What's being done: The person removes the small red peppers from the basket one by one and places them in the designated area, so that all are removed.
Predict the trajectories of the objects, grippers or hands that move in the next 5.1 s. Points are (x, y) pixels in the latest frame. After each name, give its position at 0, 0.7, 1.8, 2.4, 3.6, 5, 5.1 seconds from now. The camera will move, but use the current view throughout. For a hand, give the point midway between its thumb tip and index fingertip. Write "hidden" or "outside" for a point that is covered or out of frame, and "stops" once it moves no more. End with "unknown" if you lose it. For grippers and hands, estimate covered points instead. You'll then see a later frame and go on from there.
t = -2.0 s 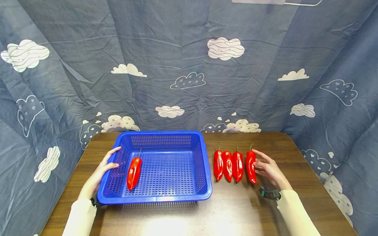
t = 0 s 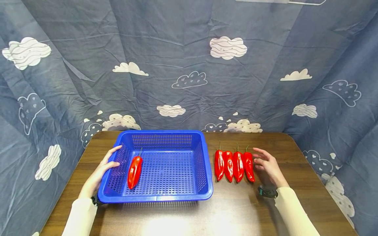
right hand: (258, 153) (245, 150) (219, 146) (203, 145) (181, 148) (165, 154) (164, 155)

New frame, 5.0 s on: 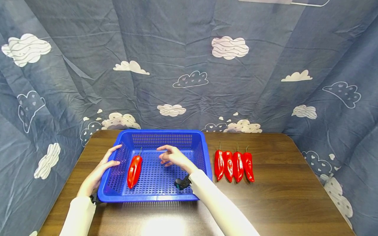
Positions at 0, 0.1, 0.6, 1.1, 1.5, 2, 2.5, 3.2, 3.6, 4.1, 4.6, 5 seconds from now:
red pepper: (134, 171) (134, 171) (134, 171) (134, 171) (134, 171) (134, 171) (134, 172) (134, 172) (137, 171) (140, 169) (143, 166) (147, 163)
right hand: (165, 154) (164, 155) (156, 158) (150, 160) (146, 162) (143, 164) (142, 165) (141, 166) (142, 166) (145, 164) (147, 161) (151, 157)

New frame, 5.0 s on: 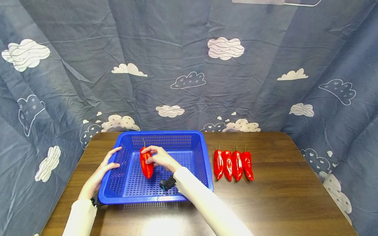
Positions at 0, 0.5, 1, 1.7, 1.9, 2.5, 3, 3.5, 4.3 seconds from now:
red pepper: (146, 163) (153, 161) (162, 157) (174, 154) (177, 154) (186, 152) (194, 150) (204, 150) (221, 153)
right hand: (150, 158) (158, 155) (166, 151) (178, 148) (181, 147) (190, 146) (198, 143) (209, 143) (226, 146)

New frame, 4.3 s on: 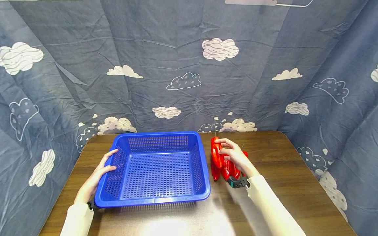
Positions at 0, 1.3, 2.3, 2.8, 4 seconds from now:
red pepper: (217, 153) (243, 157) (254, 163) stops
right hand: (223, 146) (247, 150) (258, 155) (258, 156) (263, 155)

